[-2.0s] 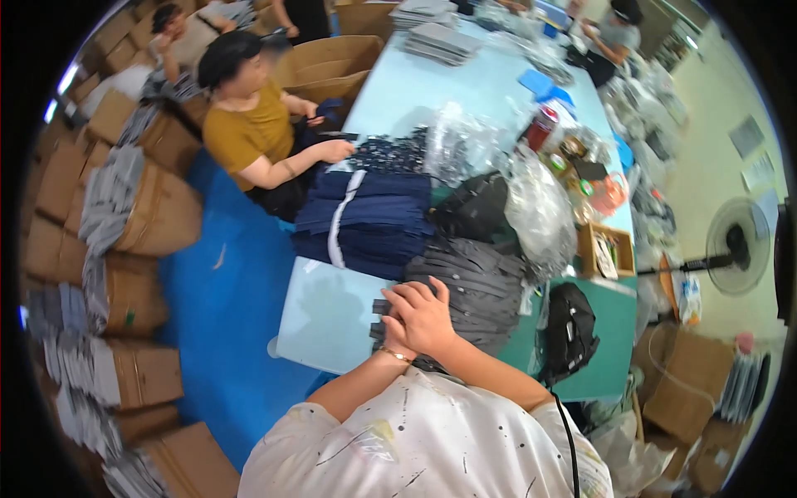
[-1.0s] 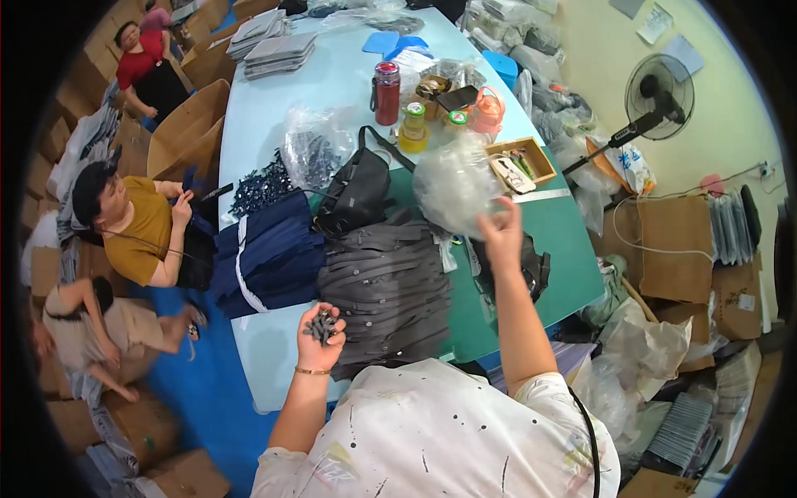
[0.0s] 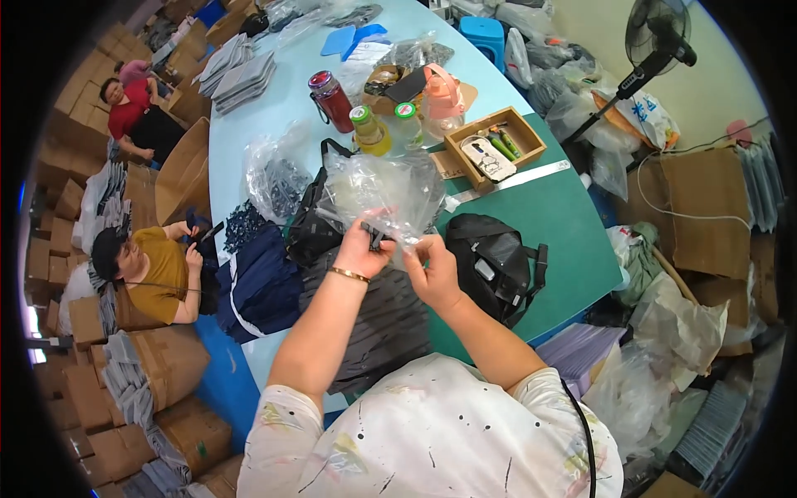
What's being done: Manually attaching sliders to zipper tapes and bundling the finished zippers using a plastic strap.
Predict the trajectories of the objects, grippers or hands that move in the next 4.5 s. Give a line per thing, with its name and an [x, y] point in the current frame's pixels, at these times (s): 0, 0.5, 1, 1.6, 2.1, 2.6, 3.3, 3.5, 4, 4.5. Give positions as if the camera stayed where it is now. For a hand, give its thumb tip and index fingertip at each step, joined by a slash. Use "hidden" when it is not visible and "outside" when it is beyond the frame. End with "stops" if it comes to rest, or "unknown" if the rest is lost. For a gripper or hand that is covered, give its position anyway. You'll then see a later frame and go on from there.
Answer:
large clear plastic bag: [384, 195] [413, 188] [387, 177] stops
white plastic strap: [418, 264] [418, 264] [418, 264] [418, 264] [418, 264] [418, 264] [418, 264] [428, 250] [348, 303] [325, 336]
left hand: [375, 209]/[393, 207] [416, 162]/[414, 162] [264, 283]/[264, 267] [386, 391]/[389, 387] [376, 380]/[381, 377] [366, 366]/[374, 357] [376, 380]/[379, 380] [374, 387]/[376, 385] [373, 383]/[378, 379] [352, 385]/[372, 377]
right hand: [405, 251]/[413, 247] [474, 204]/[477, 209] [435, 259]/[439, 244] [348, 300]/[341, 285] [322, 283]/[320, 264] [346, 281]/[346, 264] [430, 255]/[447, 253] [446, 222]/[442, 223] [388, 334]/[380, 330] [375, 374]/[377, 372]

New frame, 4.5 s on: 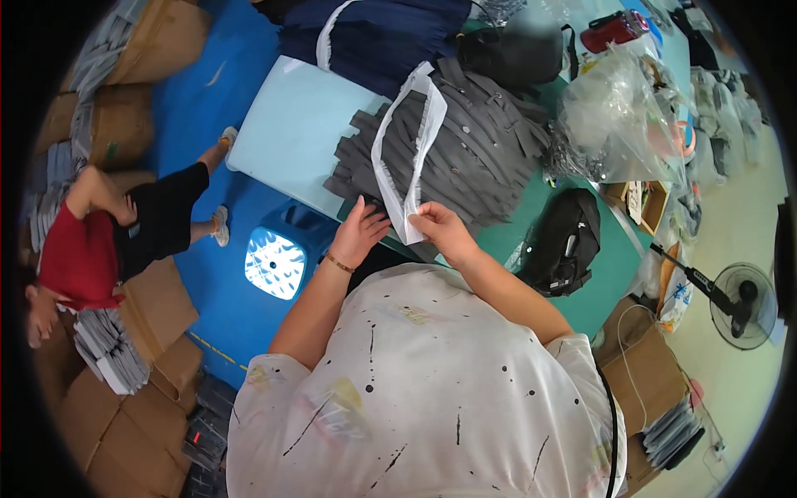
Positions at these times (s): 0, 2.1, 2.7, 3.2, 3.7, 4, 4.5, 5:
bundle of gray zippers: [442, 152] [442, 152] [442, 152] [432, 160] [422, 173] [425, 173] [420, 183] [398, 216]
white plastic strap: [421, 137] [457, 160] [458, 151] [453, 150] [449, 180] [457, 196] [455, 223] [473, 247]
left hand: [361, 200]/[375, 208] [389, 216]/[395, 218] [388, 220]/[393, 216] [388, 227]/[393, 220] [385, 215]/[394, 205] [394, 216]/[396, 203] [385, 206]/[404, 198] [397, 180]/[418, 174]
right hand: [411, 217]/[413, 216] [484, 119]/[491, 119] [485, 102]/[488, 108] [488, 104]/[490, 106] [473, 128]/[467, 134] [466, 133]/[453, 138] [456, 159]/[444, 162] [451, 196]/[435, 200]

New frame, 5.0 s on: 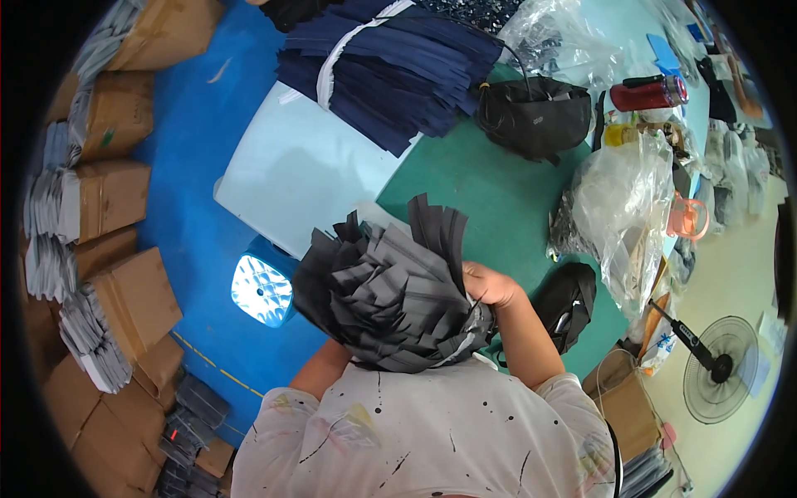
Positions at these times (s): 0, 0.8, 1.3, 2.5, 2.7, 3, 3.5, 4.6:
bundle of gray zippers: [392, 289] [480, 243] [468, 243] [482, 260] stops
white plastic strap: [466, 339] [416, 288] [440, 313] [468, 254] [458, 248] [449, 247] [488, 241] [483, 249]
left hand: [395, 250]/[419, 243] [442, 243]/[452, 233] [433, 266]/[439, 265] [486, 228]/[487, 231] [476, 226]/[478, 226] [459, 245]/[474, 233] [495, 239]/[480, 261] [469, 258]/[464, 257]
right hand: [450, 273]/[433, 273] [499, 293]/[502, 289] [475, 291]/[475, 282] [473, 268]/[478, 263] [475, 256]/[480, 250] [478, 247]/[485, 243] [509, 264]/[512, 260] [491, 251]/[491, 248]

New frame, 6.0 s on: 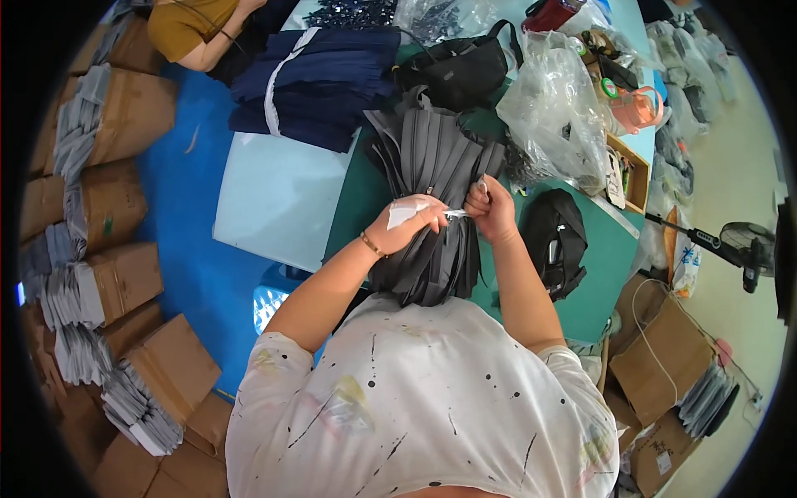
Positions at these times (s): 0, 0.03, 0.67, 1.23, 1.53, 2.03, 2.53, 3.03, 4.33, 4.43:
white plastic strap: [448, 213] [451, 213] [456, 208] [424, 206] [429, 185] [444, 190] [446, 199] [462, 201] [427, 209] [424, 211]
left hand: [435, 213]/[428, 228] [437, 211]/[430, 229] [443, 226]/[437, 217] [413, 185]/[416, 183] [430, 196]/[425, 171] [441, 210]/[437, 200] [438, 200]/[435, 210] [443, 218]/[442, 215] [436, 217]/[434, 213] [433, 214]/[431, 210]
right hand: [488, 177]/[490, 192] [487, 177]/[489, 192] [469, 201]/[465, 218] [438, 217]/[441, 210] [430, 211]/[435, 201] [446, 201]/[447, 196] [474, 186]/[469, 189] [478, 183]/[473, 190] [455, 217]/[452, 201] [448, 215]/[446, 200]

